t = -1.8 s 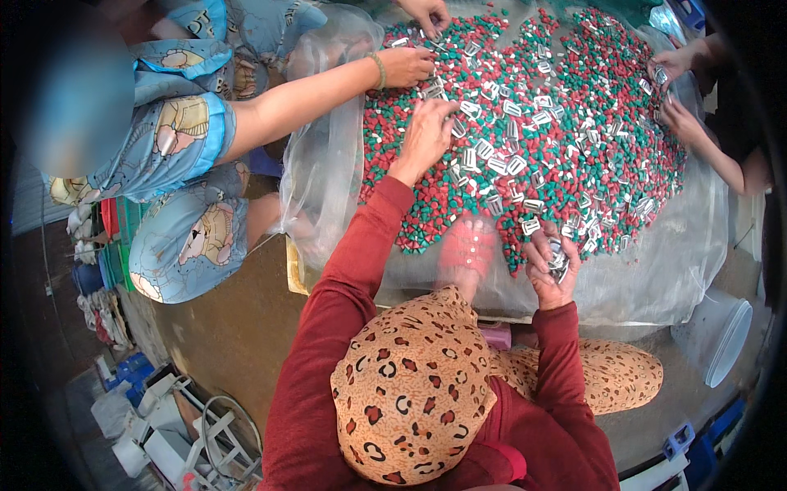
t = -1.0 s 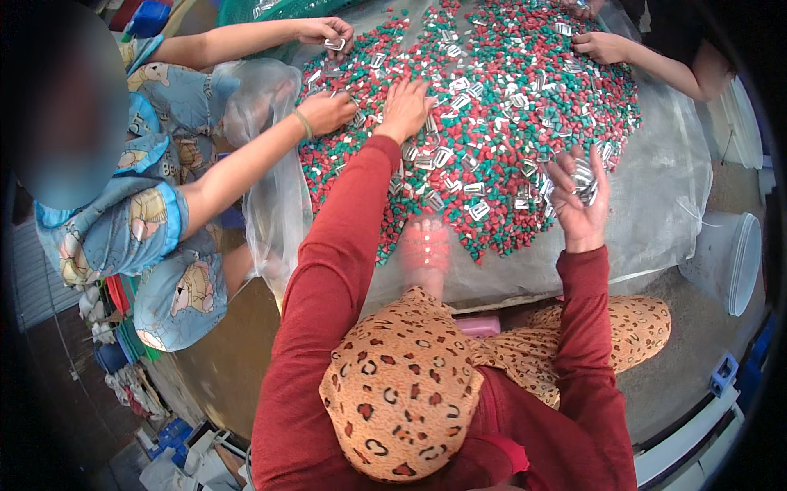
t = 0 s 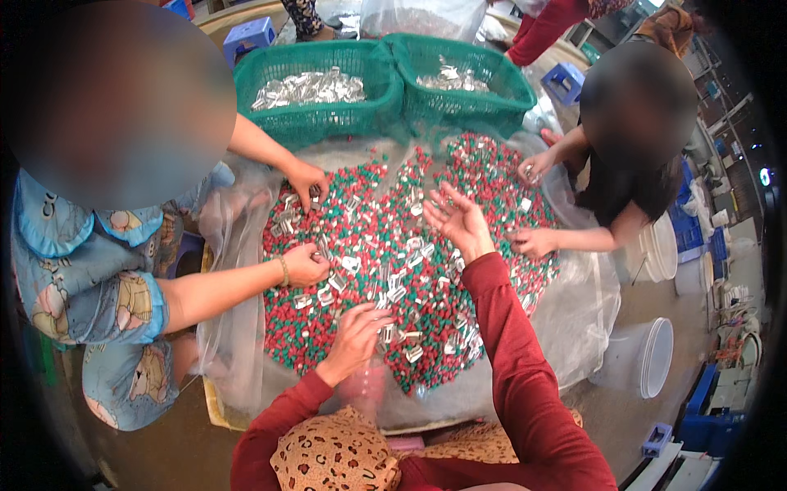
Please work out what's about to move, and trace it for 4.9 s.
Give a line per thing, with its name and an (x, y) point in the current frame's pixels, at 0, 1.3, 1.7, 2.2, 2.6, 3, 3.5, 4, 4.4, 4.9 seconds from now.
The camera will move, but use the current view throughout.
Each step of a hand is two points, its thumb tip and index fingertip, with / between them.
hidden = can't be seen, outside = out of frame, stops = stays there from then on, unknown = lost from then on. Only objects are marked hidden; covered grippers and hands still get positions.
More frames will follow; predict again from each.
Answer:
bunch of silver metal buckles: hidden (368, 323) (368, 322) (368, 321) (368, 311) (325, 303) (318, 304) (315, 314) (312, 323) (324, 307)
bunch of silver metal buckles: hidden hidden hidden (439, 360) (433, 358) (427, 356) (405, 332) (414, 339) (434, 340) (391, 307)
left hand: (375, 334)/(388, 321) (382, 325)/(386, 315) (382, 341)/(380, 327) (380, 328)/(380, 314) (372, 321)/(367, 312) (343, 310)/(342, 302) (325, 312)/(329, 304) (342, 329)/(337, 313) (313, 306)/(320, 306) (338, 279)/(337, 270)
right hand: (459, 184)/(446, 176) (429, 344)/(446, 321) (417, 351)/(418, 339) (423, 362)/(431, 352) (418, 352)/(424, 353) (430, 342)/(428, 339) (398, 339)/(411, 325) (420, 333)/(416, 332) (442, 317)/(433, 327) (385, 312)/(390, 302)

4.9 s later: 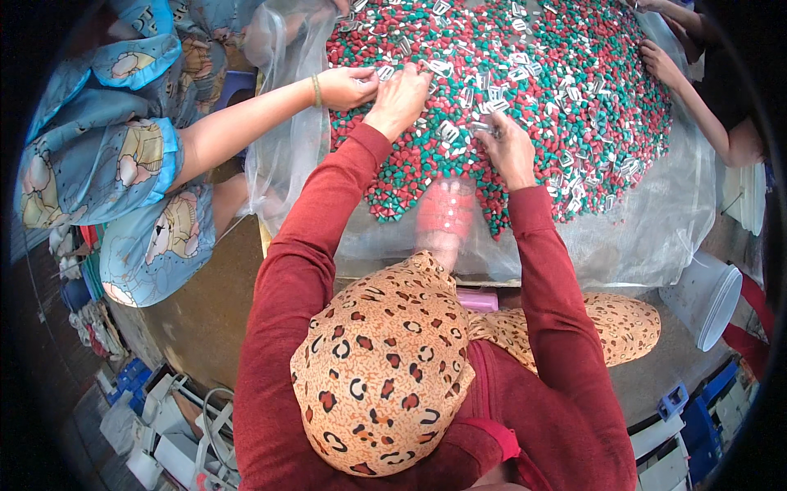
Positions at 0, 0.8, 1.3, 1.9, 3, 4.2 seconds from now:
bunch of silver metal buckles: (407, 113) (436, 79) (431, 83) (424, 87) hidden hidden
bunch of silver metal buckles: (489, 128) (525, 135) (550, 142) (526, 151) (527, 149) (548, 192)
left hand: (425, 90)/(423, 80) (456, 55)/(460, 48) (475, 94)/(463, 82) (419, 59)/(432, 56) (475, 92)/(475, 76) (470, 65)/(470, 62)
right hand: (482, 133)/(488, 122) (496, 105)/(499, 91) (557, 139)/(560, 130) (515, 153)/(521, 141) (515, 146)/(522, 144) (563, 175)/(548, 157)

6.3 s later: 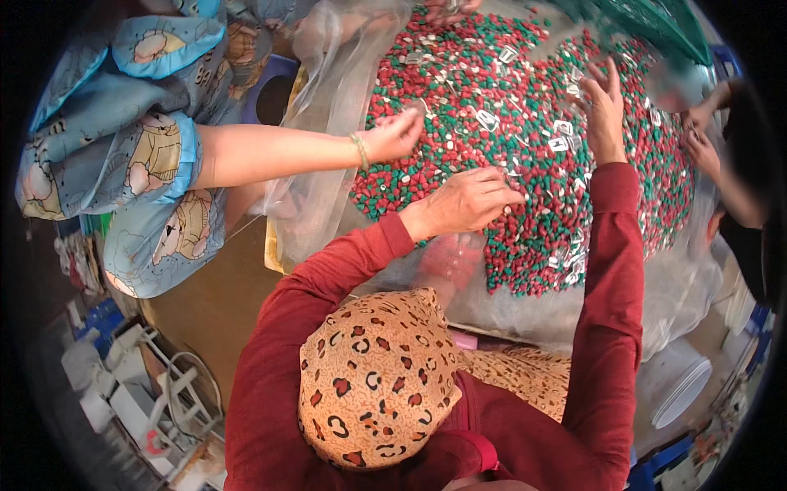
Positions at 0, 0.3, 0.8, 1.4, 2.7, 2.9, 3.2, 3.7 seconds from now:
small bunch of silver metal buckles: hidden hidden (479, 124) (494, 126) (472, 156) hidden hidden hidden
silver metal buckle: hidden hidden hidden (507, 162) (514, 198) (548, 206) (580, 225) (587, 245)
left hand: (501, 203)/(519, 196) (486, 137)/(496, 125) (480, 130)/(480, 121) (502, 142)/(506, 129) (504, 140)/(510, 134) (490, 180)/(498, 165) (499, 101)/(505, 88) (521, 155)/(519, 141)
right hand: (589, 77)/(606, 61) (612, 142)/(633, 108) (514, 188)/(514, 165) (500, 212)/(493, 179) (506, 203)/(517, 186) (551, 207)/(551, 198) (592, 224)/(589, 212) (578, 232)/(578, 221)

